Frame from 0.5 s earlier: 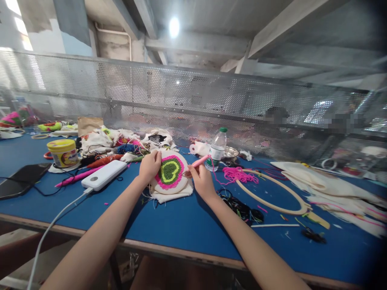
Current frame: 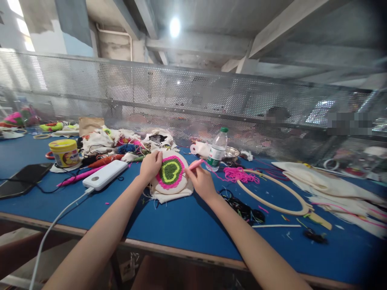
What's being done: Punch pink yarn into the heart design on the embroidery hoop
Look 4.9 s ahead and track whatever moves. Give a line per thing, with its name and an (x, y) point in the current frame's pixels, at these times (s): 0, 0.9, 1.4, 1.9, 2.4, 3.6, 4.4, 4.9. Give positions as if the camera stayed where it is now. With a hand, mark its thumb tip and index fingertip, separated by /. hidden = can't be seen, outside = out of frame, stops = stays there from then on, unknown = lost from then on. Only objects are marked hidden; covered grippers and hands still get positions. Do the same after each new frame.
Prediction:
pink punch needle: (195, 165) (199, 163) (188, 168) (197, 161) (199, 161) (202, 159) (187, 168) (201, 160)
right hand: (185, 170)/(187, 172) (190, 166)/(190, 167) (182, 171)/(183, 174) (187, 166)/(188, 168) (191, 165)/(189, 166) (195, 161)/(193, 163) (182, 172)/(181, 173) (194, 162)/(192, 164)

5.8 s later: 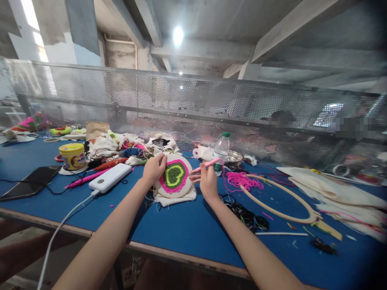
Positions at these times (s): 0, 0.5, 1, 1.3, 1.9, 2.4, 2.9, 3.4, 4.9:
pink punch needle: (209, 164) (190, 172) (192, 173) (190, 176) (187, 176) (200, 176) (194, 173) (200, 169) (190, 172)
left hand: (167, 157)/(166, 164) (167, 158)/(167, 164) (167, 157)/(172, 158) (160, 153)/(167, 157) (163, 155)/(169, 159) (166, 159)/(168, 162) (164, 156)/(160, 166) stops
right hand: (201, 164)/(200, 167) (185, 176)/(187, 179) (186, 176)/(184, 174) (185, 176)/(181, 173) (183, 174)/(183, 174) (193, 174)/(190, 175) (188, 176)/(188, 179) (193, 172)/(192, 173) (186, 176)/(186, 177)

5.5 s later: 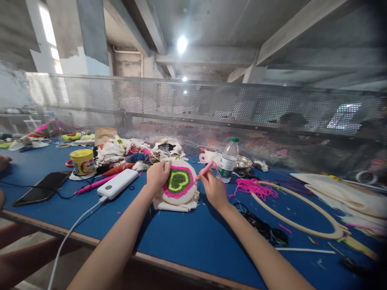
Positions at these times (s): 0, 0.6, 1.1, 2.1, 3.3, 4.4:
pink punch needle: (205, 170) (207, 169) (198, 179) (209, 169) stops
right hand: (201, 175)/(199, 174) (202, 173)/(200, 172) (195, 182)/(194, 186) (203, 175)/(202, 171) (204, 173)/(203, 171) (205, 171)/(204, 168)

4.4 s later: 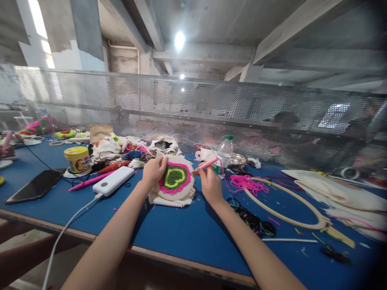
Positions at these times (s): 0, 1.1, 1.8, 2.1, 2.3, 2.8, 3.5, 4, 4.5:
embroidery hoop with heart design fabric: (175, 178) (174, 178) (175, 178) (175, 178) (180, 179) (182, 172) (174, 175) stops
pink punch needle: (206, 165) (203, 166) (197, 166) (195, 169) (201, 166) (206, 164) (202, 165) (200, 167) (194, 168)
right hand: (199, 168)/(198, 166) (198, 168)/(194, 167) (192, 170)/(190, 171) (192, 172)/(188, 172) (195, 171)/(192, 170) (200, 168)/(198, 168) (196, 171)/(194, 170) (194, 171)/(192, 171) (190, 173)/(189, 173)

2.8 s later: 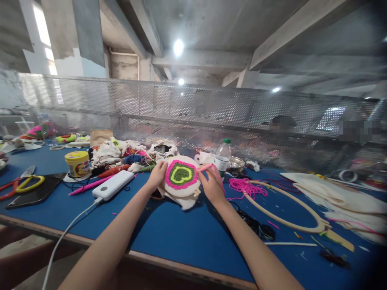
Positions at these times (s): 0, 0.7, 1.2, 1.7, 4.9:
embroidery hoop with heart design fabric: (181, 176) (173, 178) (172, 178) (172, 178) (174, 191)
pink punch needle: (204, 168) (201, 169) (198, 170) (192, 172) (196, 180)
brown paper piece: (102, 137) (102, 137) (102, 137) (102, 137) (116, 118)
left hand: (167, 163)/(167, 169) (163, 160)/(162, 166) (162, 161)/(162, 167) (162, 161)/(162, 167) (123, 122)/(122, 121)
right hand: (198, 172)/(196, 172) (195, 174)/(193, 174) (193, 175)/(191, 174) (189, 177)/(188, 177) (189, 186)/(190, 194)

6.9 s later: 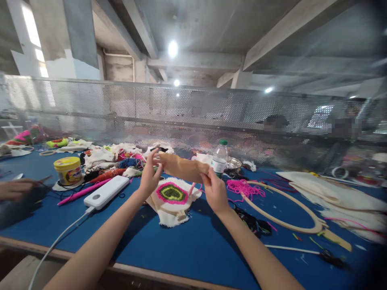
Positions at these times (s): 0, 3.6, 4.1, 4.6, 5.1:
brown paper piece: (183, 168) hidden (138, 142) (138, 141) (136, 144)

